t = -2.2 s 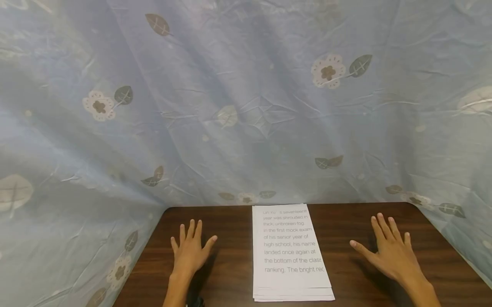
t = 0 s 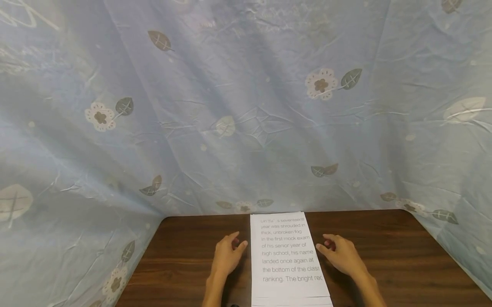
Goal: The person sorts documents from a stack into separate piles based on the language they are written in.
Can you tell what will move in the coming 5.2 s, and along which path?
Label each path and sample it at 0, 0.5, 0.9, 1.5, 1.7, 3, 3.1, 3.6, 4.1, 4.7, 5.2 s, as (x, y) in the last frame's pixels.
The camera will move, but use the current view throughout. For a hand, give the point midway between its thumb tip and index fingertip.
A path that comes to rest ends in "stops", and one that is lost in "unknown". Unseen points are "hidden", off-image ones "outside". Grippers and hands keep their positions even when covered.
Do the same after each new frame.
white sheet with English text: (285, 252) (285, 252) (285, 251) (285, 251) (285, 251) (284, 251) (285, 251) (283, 249) (282, 248) (287, 244) (296, 242)
left hand: (242, 237) (248, 239) (250, 242) (252, 246) (251, 246) (252, 247) (252, 247) (251, 246) (251, 245) (254, 242) (261, 243)
right hand: (319, 240) (317, 245) (313, 248) (312, 250) (312, 249) (312, 250) (312, 250) (311, 247) (310, 246) (315, 243) (323, 245)

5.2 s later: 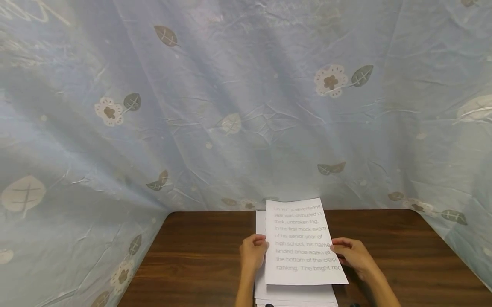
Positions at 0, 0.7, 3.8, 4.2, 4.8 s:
white sheet with English text: (301, 240) (323, 247) (365, 265) stops
left hand: (266, 240) (287, 244) (330, 260) (327, 258) (306, 255)
right hand: (329, 244) (352, 250) (399, 265) (396, 261) (349, 252)

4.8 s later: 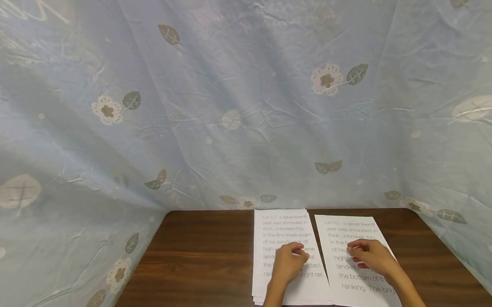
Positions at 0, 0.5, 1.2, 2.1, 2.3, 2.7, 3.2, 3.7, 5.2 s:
left hand: (305, 250) (287, 247) (264, 244) (255, 246) (255, 248) (255, 248) (255, 247) (254, 245) (252, 240)
right hand: (346, 247) (331, 244) (317, 241) (317, 246) (316, 248) (315, 249) (313, 248) (313, 248) (315, 240)

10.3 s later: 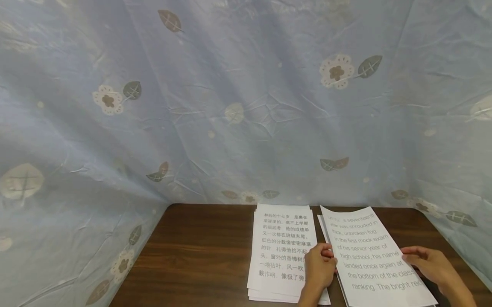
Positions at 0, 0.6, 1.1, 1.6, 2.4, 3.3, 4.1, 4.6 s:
left hand: (334, 252) (334, 252) (336, 254) (332, 251) (303, 243) (272, 242) (255, 241) (256, 243)
right hand: (400, 254) (399, 254) (400, 255) (404, 254) (372, 244) (334, 245) (316, 243) (315, 246)

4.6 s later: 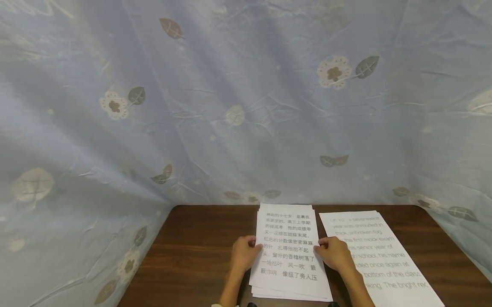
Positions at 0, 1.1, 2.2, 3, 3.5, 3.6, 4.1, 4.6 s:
white sheet with Chinese text: (288, 245) (287, 245) (266, 242) (246, 243) (233, 245) (232, 245) (221, 246) (214, 247)
left hand: (258, 241) (260, 239) (237, 238) (218, 239) (206, 241) (204, 242) (195, 243) (188, 244)
right hand: (316, 244) (314, 240) (294, 237) (275, 238) (262, 241) (259, 242) (250, 244) (242, 245)

